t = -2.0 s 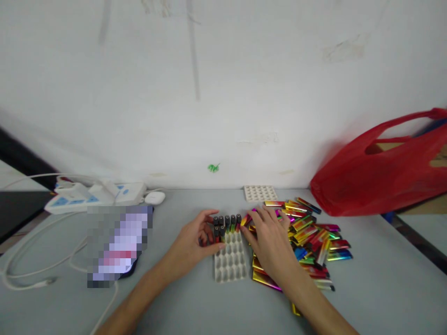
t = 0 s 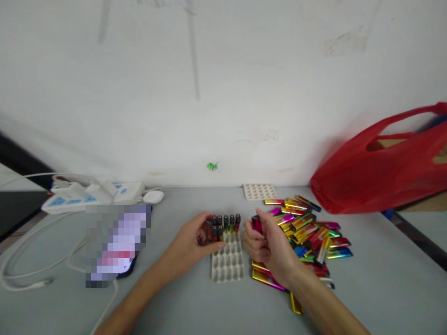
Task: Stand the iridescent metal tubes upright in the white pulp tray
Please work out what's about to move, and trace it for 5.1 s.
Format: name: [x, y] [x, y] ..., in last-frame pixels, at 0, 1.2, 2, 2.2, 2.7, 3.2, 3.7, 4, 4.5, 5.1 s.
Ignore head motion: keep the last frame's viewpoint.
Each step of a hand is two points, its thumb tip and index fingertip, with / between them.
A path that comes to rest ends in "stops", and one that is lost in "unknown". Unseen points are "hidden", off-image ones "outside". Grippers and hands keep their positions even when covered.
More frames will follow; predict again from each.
magenta-gold iridescent tube: [256, 225] [255, 228] [253, 227] [245, 224] [233, 228] [229, 232] stops
red-gold iridescent tube: [274, 201] [274, 201] [274, 201] [274, 201] [274, 201] [274, 201] [274, 201] [274, 201] [259, 205] [241, 214]
left hand: [226, 244]/[220, 224] [226, 260]/[223, 219] [228, 252]/[221, 217] stops
right hand: [251, 210]/[261, 238] [250, 214]/[258, 240] [252, 209]/[240, 228] [244, 218]/[232, 224] [232, 232]/[226, 228] [230, 236]/[225, 231] [237, 230]/[230, 223] [258, 214]/[262, 201] [251, 216]/[250, 208] [250, 220]/[249, 219]

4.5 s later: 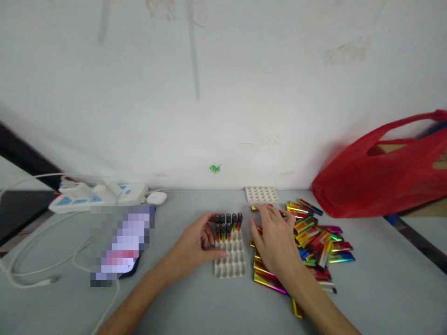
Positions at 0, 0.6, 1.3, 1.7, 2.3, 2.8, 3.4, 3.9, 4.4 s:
red-gold iridescent tube: [261, 207] [244, 216] [250, 221] [261, 212] [258, 223] [258, 231] [254, 227] [258, 231] [252, 229]
right hand: [253, 218]/[252, 210] [252, 222]/[251, 221] [252, 222]/[251, 223] [259, 205]/[261, 206] [255, 209]/[259, 238] [252, 221]/[262, 247] [251, 214]/[254, 241] [250, 221]/[260, 245] [250, 215]/[246, 232]

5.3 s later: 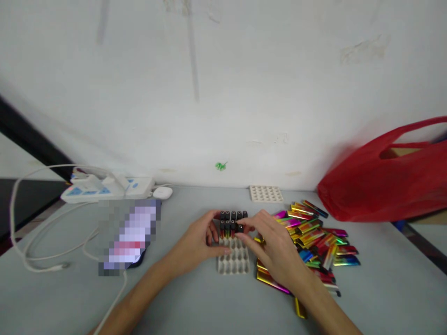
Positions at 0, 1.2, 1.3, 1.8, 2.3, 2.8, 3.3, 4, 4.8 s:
magenta-gold iridescent tube: hidden hidden hidden hidden hidden [266, 227] [265, 218] [262, 203] [269, 217]
right hand: [240, 236]/[237, 227] [239, 237]/[241, 232] [237, 240]/[240, 233] [245, 226]/[242, 218] [263, 228]/[262, 226] [262, 229]/[264, 227] [254, 216]/[254, 217] [259, 211]/[255, 211] [269, 200]/[266, 224]

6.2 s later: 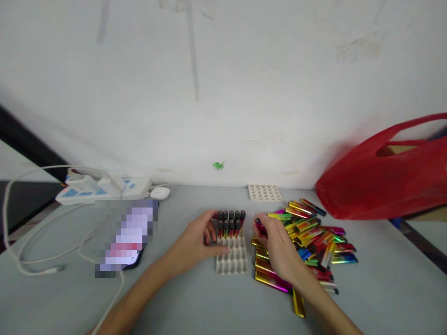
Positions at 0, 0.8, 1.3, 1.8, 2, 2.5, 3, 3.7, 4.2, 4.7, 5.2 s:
magenta-gold iridescent tube: [261, 226] [257, 222] [254, 217] [244, 229] stops
pink-gold iridescent tube: hidden hidden hidden hidden hidden hidden [270, 228] [266, 214] [265, 214] [272, 215] [263, 220]
left hand: [232, 251]/[224, 221] [232, 251]/[224, 221] [232, 251]/[224, 221] [232, 251]/[223, 223] [232, 251]/[224, 222] [231, 251]/[223, 221] [232, 250]/[223, 221] [231, 250]/[224, 221] [231, 250]/[223, 222] [230, 241]/[222, 215] [229, 244]/[222, 212]
right hand: [261, 213]/[259, 238] [260, 210]/[254, 231] [252, 217]/[250, 221] [246, 227]/[243, 224] [246, 226]/[245, 224] [254, 216]/[251, 217] [258, 233]/[258, 229] [256, 213]/[254, 213] [258, 209]/[264, 223] [272, 198]/[266, 227] [261, 203]/[259, 230]

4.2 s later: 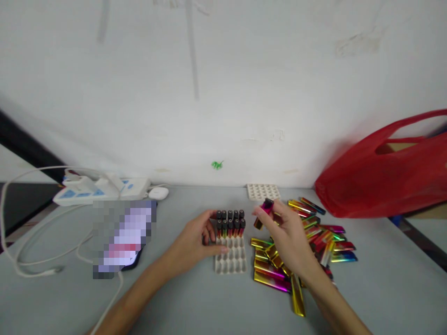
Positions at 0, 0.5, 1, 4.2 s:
pink-gold iridescent tube: [263, 213] [270, 214] [262, 219] [260, 224]
left hand: [229, 250]/[222, 221] [229, 240]/[221, 214] [228, 244]/[221, 212] [229, 245]/[221, 218]
right hand: [257, 209]/[262, 223] [271, 198]/[265, 226] [260, 203]/[258, 229] [257, 208]/[246, 222]

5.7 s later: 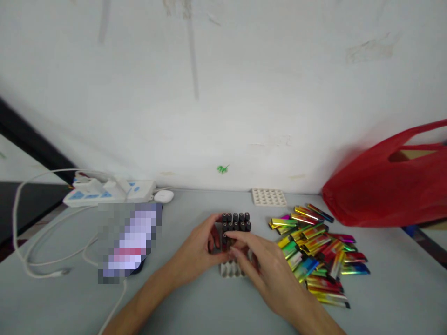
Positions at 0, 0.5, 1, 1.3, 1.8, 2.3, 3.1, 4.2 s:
white pulp tray: [233, 260] [236, 255] [236, 255] [237, 252] [238, 251] [237, 251] stops
green-gold iridescent tube: [284, 222] [284, 222] [277, 221] [274, 218] [272, 215] [264, 232] [260, 246] hidden
left hand: [238, 254]/[232, 225] [230, 256]/[227, 220] [230, 253]/[226, 214] [230, 251]/[226, 211] [232, 250]/[227, 211] [232, 250]/[229, 213] stops
right hand: [235, 253]/[225, 237] [275, 223]/[273, 216] [281, 224]/[275, 221] [270, 215]/[273, 215] [271, 207]/[268, 214] [256, 239]/[252, 231] [251, 226]/[254, 259] unknown

